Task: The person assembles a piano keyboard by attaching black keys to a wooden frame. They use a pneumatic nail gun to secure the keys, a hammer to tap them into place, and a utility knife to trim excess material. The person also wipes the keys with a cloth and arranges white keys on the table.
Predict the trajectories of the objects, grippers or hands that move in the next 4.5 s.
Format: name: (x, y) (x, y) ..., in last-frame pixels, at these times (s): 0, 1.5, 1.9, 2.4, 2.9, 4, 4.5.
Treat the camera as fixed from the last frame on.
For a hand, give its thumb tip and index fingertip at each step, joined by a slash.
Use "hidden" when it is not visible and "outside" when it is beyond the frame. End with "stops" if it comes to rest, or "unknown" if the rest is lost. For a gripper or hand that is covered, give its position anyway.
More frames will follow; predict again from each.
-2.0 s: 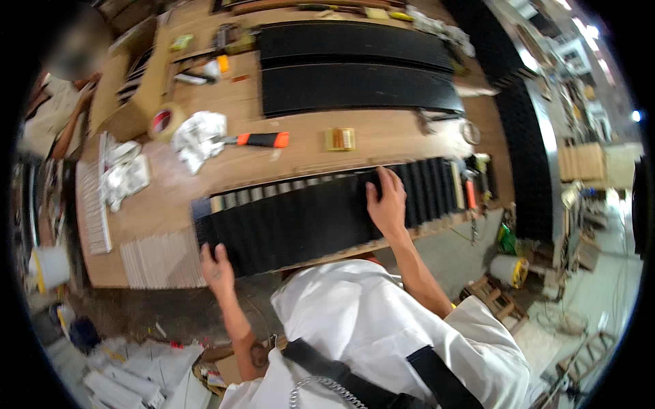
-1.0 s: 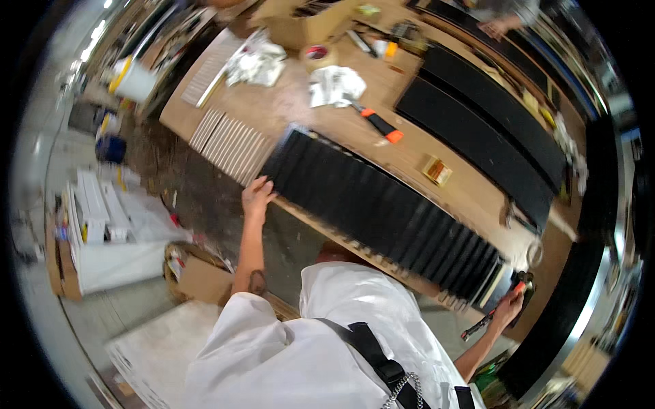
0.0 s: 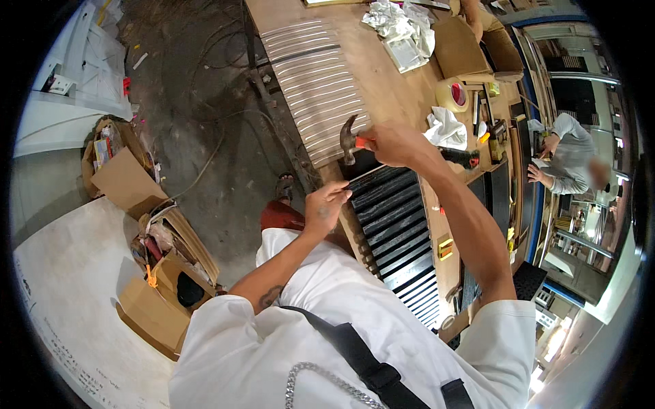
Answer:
black ribbed slatted panel: (394, 230) (392, 241) (408, 274) (405, 285) (409, 295) (412, 295) (413, 300)
orange-handled claw hammer: (394, 148) (441, 266) (380, 355) (382, 362) (410, 337) (414, 328) (407, 332)
left hand: (348, 192)/(346, 183) (397, 160)/(392, 154) (431, 218)/(435, 206) (420, 309)/(423, 308) (426, 305)/(431, 308) (425, 303)/(430, 305) (425, 308)/(429, 310)
right hand: (377, 149)/(372, 148) (443, 255)/(447, 245) (392, 351)/(392, 348) (390, 358)/(389, 354) (413, 334)/(416, 330) (418, 328)/(422, 322) (413, 332)/(416, 328)

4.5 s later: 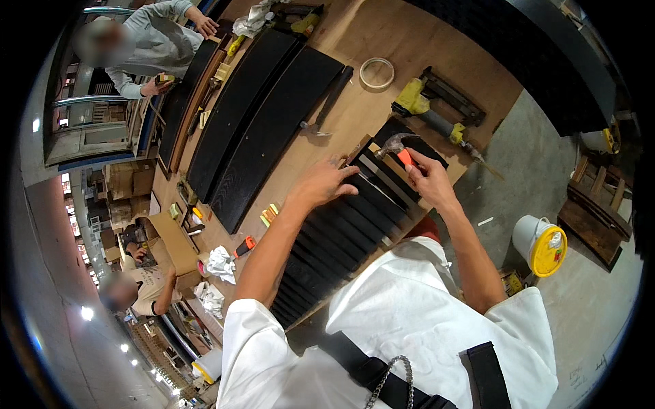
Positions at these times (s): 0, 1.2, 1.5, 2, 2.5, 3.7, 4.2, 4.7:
black ribbed slatted panel: (333, 240) (314, 249) (314, 265) (309, 267) (303, 274) (282, 292) stops
orange-handled claw hammer: (414, 172) (359, 155) (321, 158) stops
left hand: (351, 187)/(356, 166) (407, 231)/(414, 221) (307, 256)/(307, 251) (263, 303)/(264, 306) (255, 309)/(256, 309) (241, 329)/(255, 323) (252, 331)/(241, 330) (258, 326)/(245, 326)
right hand: (406, 168)/(405, 151) (350, 159)/(338, 148) (320, 162)/(313, 153) (397, 168)/(409, 152) (400, 163)/(419, 146) (398, 133)/(407, 138) (392, 140)/(406, 134) (387, 149)/(398, 150)

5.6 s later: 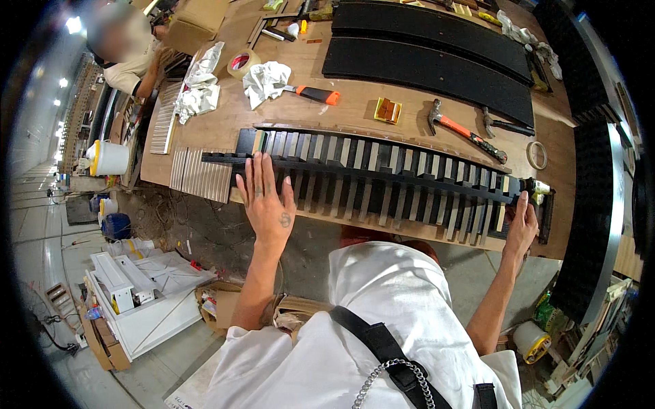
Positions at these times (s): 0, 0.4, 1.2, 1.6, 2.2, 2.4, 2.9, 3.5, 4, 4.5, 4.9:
black ribbed slatted panel: (374, 179) (374, 178) (362, 175) (329, 173) (310, 166) (310, 168) (339, 168) (333, 169) (353, 171) (388, 176) (387, 176)
orange-handled claw hammer: (464, 133) (464, 133) (464, 133) (449, 107) (352, 146) (355, 152) (400, 154) (374, 167) (443, 165) (515, 239) (446, 205)
left hand: (287, 179)/(265, 155) (305, 183)/(294, 160) (301, 182)/(296, 160) (296, 176)/(301, 158) (293, 173)/(277, 149) (293, 175)/(279, 150) (314, 178)/(317, 156) (308, 180)/(298, 156) (334, 185)/(345, 158) (359, 182)/(385, 169) (361, 179)/(373, 160)
right hand: (525, 194)/(513, 206) (525, 192)/(513, 204) (465, 130)/(463, 114) (431, 106)/(432, 97) (332, 154)/(334, 141) (334, 157)/(336, 145) (372, 151)/(378, 136) (347, 168)/(350, 152) (427, 154)/(434, 151) (518, 220)/(515, 222) (423, 191)/(433, 172)

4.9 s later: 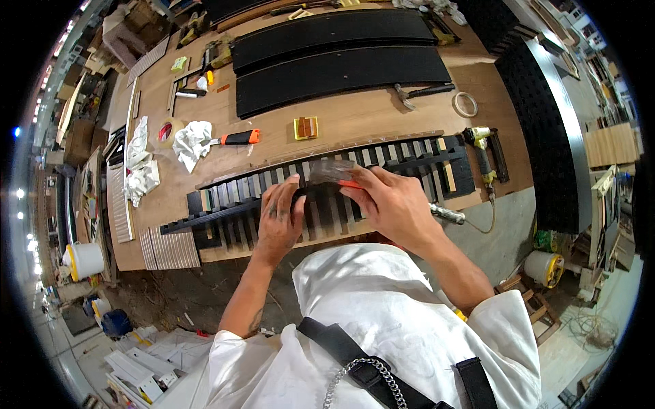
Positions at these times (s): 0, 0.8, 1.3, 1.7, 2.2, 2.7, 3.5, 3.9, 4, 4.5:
black ribbed slatted panel: (319, 190) (335, 185) (336, 188) (342, 183) (337, 184) (353, 184) (350, 178) stops
orange-handled claw hammer: (379, 194) (421, 184) (455, 175) (412, 181) (437, 170) (437, 184) (497, 185) (492, 196) (490, 194) (458, 179)
left hand: (299, 202)/(299, 183) (317, 199)/(332, 178) (336, 197)/(357, 174) (341, 189)/(344, 173) (351, 190)/(369, 164) (356, 185)/(360, 165) (378, 182)/(388, 162) (384, 177)/(407, 162) (389, 175)/(408, 161) (393, 174)/(397, 146)
right hand: (350, 192)/(353, 171) (399, 178)/(404, 163) (440, 168)/(445, 155) (392, 181)/(394, 161) (420, 168)/(423, 152) (417, 180)/(421, 159) (491, 174)/(492, 168) (488, 187)/(490, 180) (485, 186)/(488, 179) (436, 171)/(441, 151)

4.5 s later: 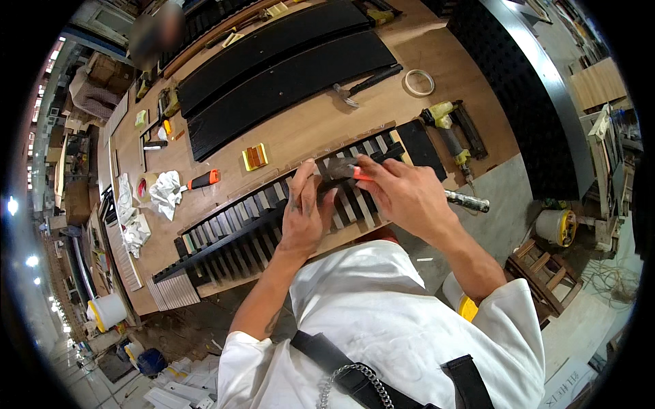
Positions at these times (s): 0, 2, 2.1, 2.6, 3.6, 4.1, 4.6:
black ribbed slatted panel: (287, 208) (301, 204) (301, 204) (301, 216) (350, 187) (359, 184) (350, 181)
orange-handled claw hammer: (399, 184) (463, 190) (461, 191) (410, 201) (391, 198) (397, 196) (411, 197)
left hand: (332, 192)/(320, 167) (365, 174)/(391, 148) (366, 174)/(392, 148) (379, 181)/(387, 149) (366, 184)/(378, 146) (363, 188)/(377, 154) (370, 191)/(379, 157)
right hand: (370, 182)/(369, 159) (452, 182)/(459, 171) (451, 181)/(458, 170) (413, 160)/(397, 159) (377, 197)/(377, 179) (378, 195)/(379, 176) (388, 190)/(391, 171)

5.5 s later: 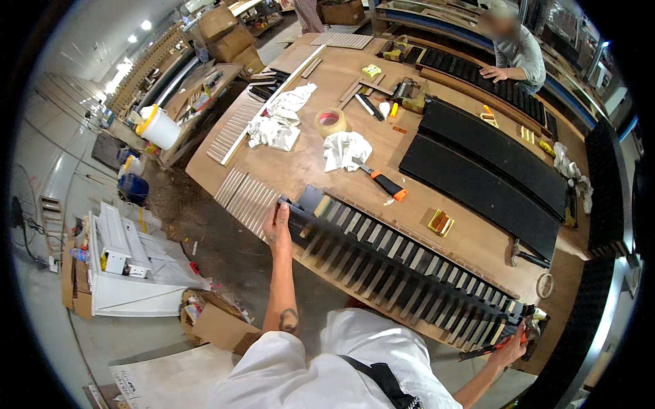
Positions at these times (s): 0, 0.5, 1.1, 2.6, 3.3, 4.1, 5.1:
black ribbed slatted panel: (394, 271) (383, 268) (416, 286) (393, 295) (377, 328) outside hidden
orange-handled claw hammer: (507, 343) (507, 346) (492, 346) (523, 317) stops
left hand: (285, 202)/(280, 200) (290, 213)/(292, 213) (272, 204)/(271, 200) (295, 223)/(297, 199) (324, 237)/(334, 218) (397, 308)/(411, 283) unknown
right hand: (525, 324)/(521, 326) (532, 323)/(525, 327) (514, 329)/(506, 336) (504, 351)/(513, 341) outside outside unknown

